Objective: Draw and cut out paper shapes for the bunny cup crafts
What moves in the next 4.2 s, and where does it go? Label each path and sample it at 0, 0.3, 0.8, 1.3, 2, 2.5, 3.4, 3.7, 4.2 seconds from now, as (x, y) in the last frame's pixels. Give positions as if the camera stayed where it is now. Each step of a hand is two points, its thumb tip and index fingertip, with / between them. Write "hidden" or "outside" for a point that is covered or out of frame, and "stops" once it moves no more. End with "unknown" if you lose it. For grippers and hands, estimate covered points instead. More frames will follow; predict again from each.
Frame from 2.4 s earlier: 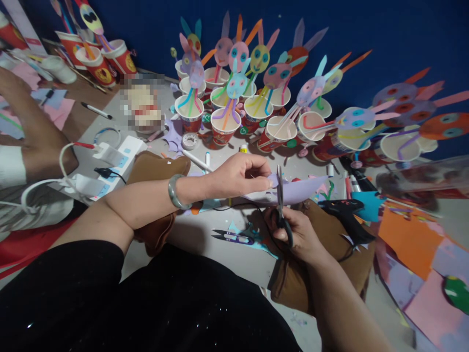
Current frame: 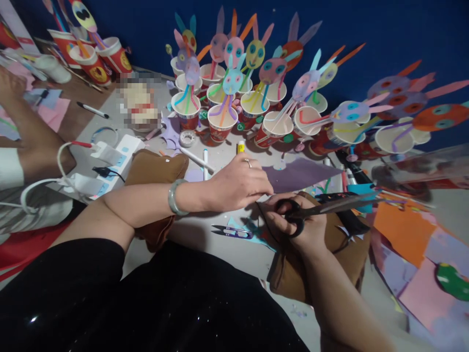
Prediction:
black-handled scissors: (311, 210) (318, 216) (311, 202) (276, 200) (276, 200) (275, 200) (275, 200) (276, 200) (302, 209)
lavender paper sheet: (297, 176) (265, 166) stops
small lavender paper cutout: hidden (269, 205) (272, 195) (270, 183) (270, 182) (270, 182) (270, 181) (269, 179) hidden
left hand: (264, 194)/(267, 199) (266, 208)/(268, 208) (274, 199)/(266, 194) (269, 183)/(263, 181) (268, 184)/(262, 181) (268, 184)/(262, 180) (269, 183)/(263, 179) (268, 180)/(262, 179) (248, 209)/(248, 209)
right hand: (265, 212)/(281, 215) (268, 208)/(281, 216) (273, 207)/(283, 212) (265, 225)/(269, 218) (265, 225)/(269, 219) (265, 226)/(270, 219) (267, 228)/(272, 221) (266, 223)/(275, 221) (271, 233)/(276, 218)

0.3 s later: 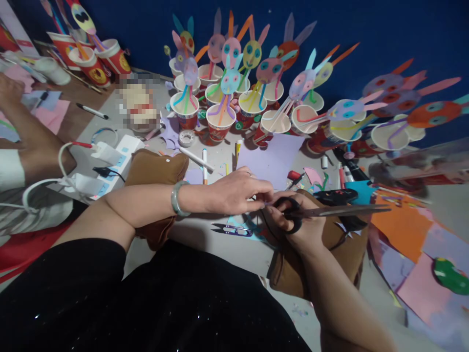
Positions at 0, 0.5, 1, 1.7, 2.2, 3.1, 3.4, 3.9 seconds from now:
black-handled scissors: (315, 212) (308, 198) (274, 197) (274, 197) (274, 197) (274, 197) (274, 197) (300, 205)
small lavender paper cutout: (268, 202) (271, 192) (269, 180) (268, 179) (268, 179) (268, 178) (267, 176) hidden
left hand: (264, 205)/(267, 205) (272, 196)/(265, 192) (267, 180)/(261, 178) (267, 181)/(261, 178) (266, 181)/(261, 178) (267, 180)/(261, 176) (267, 178)/(261, 176) (248, 207)/(247, 206)
right hand: (267, 205)/(280, 213) (272, 204)/(281, 209) (263, 221)/(268, 215) (264, 221)/(268, 216) (264, 222)/(269, 216) (266, 224)/(271, 218) (265, 220)/(274, 218) (270, 229)/(275, 215)

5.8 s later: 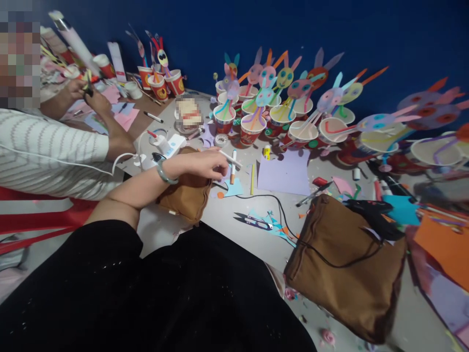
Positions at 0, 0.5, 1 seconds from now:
left hand: (222, 177)/(221, 179) (232, 181)/(235, 183) (251, 205)/(252, 203)

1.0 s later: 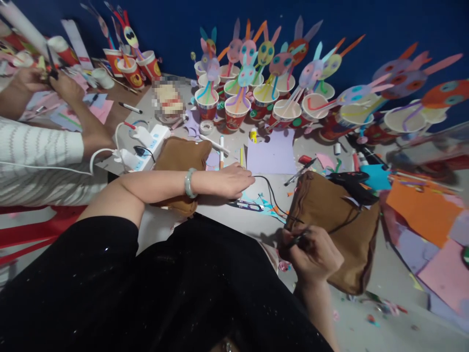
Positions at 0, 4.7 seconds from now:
black-handled scissors: (297, 240) (349, 235)
left hand: (242, 190)/(243, 189) (184, 126)/(186, 128)
right hand: (287, 230)/(293, 237) (339, 231)/(347, 236)

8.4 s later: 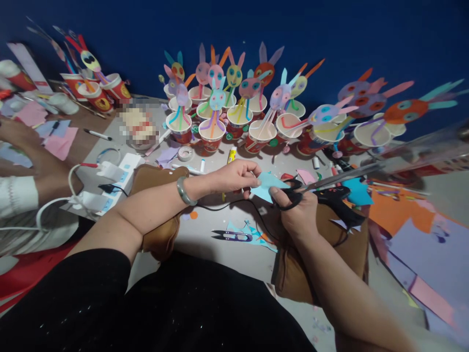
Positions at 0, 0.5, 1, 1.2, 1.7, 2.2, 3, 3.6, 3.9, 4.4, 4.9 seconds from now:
black-handled scissors: (308, 188) (307, 186) (312, 193) (309, 196) (323, 194) (319, 190) (318, 189) (316, 193) (312, 192) (312, 202) (322, 208)
light blue paper piece: (267, 186) (266, 186) (262, 189) (260, 190) (267, 180) (266, 178) (266, 182) (263, 180) (264, 182) (272, 184) (268, 174)
left hand: (262, 185)/(259, 181) (261, 184)/(259, 183) (259, 184)/(264, 180) (257, 182)/(265, 182) (259, 177)/(262, 168) (263, 177)/(262, 167) (253, 186)/(270, 178) (272, 176)/(257, 178) (272, 177)/(255, 181) (272, 182)/(260, 186) (266, 175)/(257, 175)
right hand: (268, 186)/(277, 199) (269, 187)/(274, 200) (271, 188)/(271, 189) (270, 191)/(270, 191) (278, 182)/(276, 173) (273, 183)/(271, 184) (275, 183)/(276, 196) (265, 189)/(269, 190) (261, 189)/(270, 193) (270, 189)/(276, 193) (273, 188)/(278, 178)

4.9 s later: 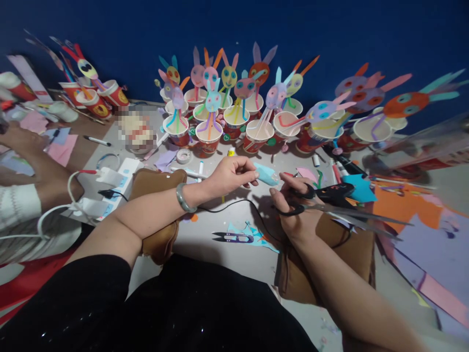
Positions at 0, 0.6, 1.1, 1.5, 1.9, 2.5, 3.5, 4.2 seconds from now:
black-handled scissors: (322, 207) (322, 201) (323, 204) (325, 201) (325, 201) (325, 202) (324, 200) (320, 198)
light blue paper piece: (266, 174) (267, 180) (267, 184) stops
left hand: (264, 175)/(255, 176) (269, 188)/(255, 183) (270, 190)/(257, 182) (267, 189)/(257, 177) (264, 188)/(258, 174) (268, 190)/(265, 179) (270, 184)/(254, 181) (273, 187)/(256, 184)
right hand: (272, 188)/(277, 178) (270, 187)/(275, 191) (270, 188)/(276, 198) (272, 187)/(279, 196) (271, 187)/(280, 197) (271, 188)/(280, 198) (272, 187)/(278, 185) (269, 186)/(273, 197)

